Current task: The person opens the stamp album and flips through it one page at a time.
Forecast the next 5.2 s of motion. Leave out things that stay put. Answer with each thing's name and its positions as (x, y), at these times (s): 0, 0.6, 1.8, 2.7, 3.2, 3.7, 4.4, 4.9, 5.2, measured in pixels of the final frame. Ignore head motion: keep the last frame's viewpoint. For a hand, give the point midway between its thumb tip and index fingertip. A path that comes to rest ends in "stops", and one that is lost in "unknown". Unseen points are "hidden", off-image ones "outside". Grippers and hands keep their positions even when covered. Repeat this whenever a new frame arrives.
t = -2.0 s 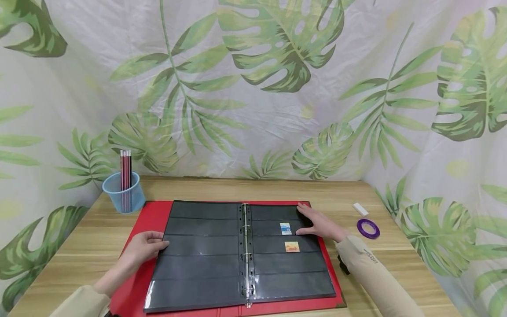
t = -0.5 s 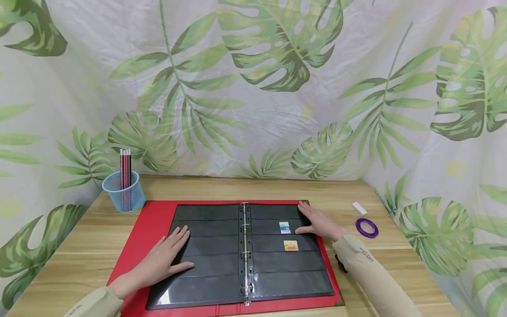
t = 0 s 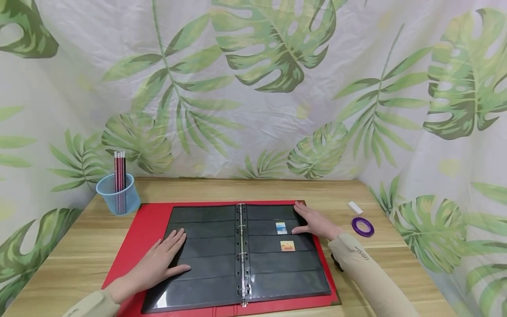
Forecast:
black album page with blue and orange stamps: (284, 249) (284, 249) (284, 243) (277, 232) (265, 225) (255, 224) (246, 227) (222, 227) (209, 233)
right hand: (283, 217) (282, 219) (294, 203) (278, 173) (256, 164) (242, 162) (235, 163) (245, 176) (257, 191)

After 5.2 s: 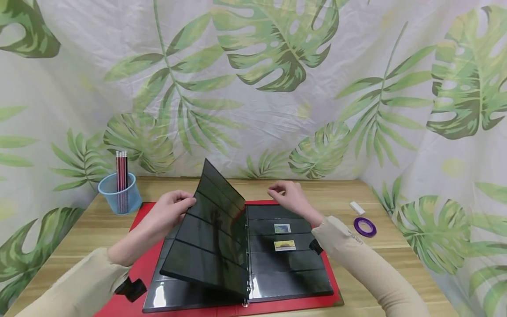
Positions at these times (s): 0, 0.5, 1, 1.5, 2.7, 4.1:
black album page with blue and orange stamps: (211, 233) (198, 241) (192, 249) (194, 254) (189, 261) (189, 261)
left hand: (190, 199) (166, 219) (156, 232) (154, 243) (183, 249) unknown
right hand: (259, 190) (275, 210) (283, 217) (283, 219) (285, 218) (295, 201)

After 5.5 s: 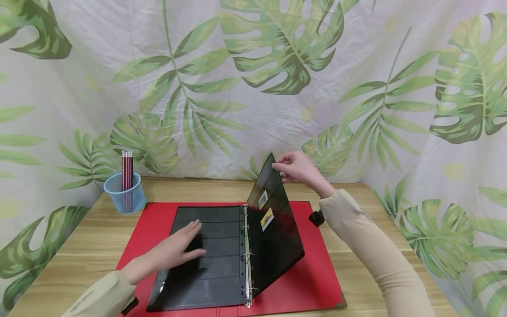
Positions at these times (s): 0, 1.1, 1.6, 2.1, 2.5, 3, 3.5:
black album page with green and yellow stamps: (272, 226) (252, 229) (231, 229) (214, 234) (203, 239) (200, 251) (202, 254)
left hand: (196, 236) (246, 185) (221, 186) (191, 195) (170, 210) (157, 230) (160, 238)
right hand: (264, 167) (239, 168) (255, 193) (272, 226) unknown

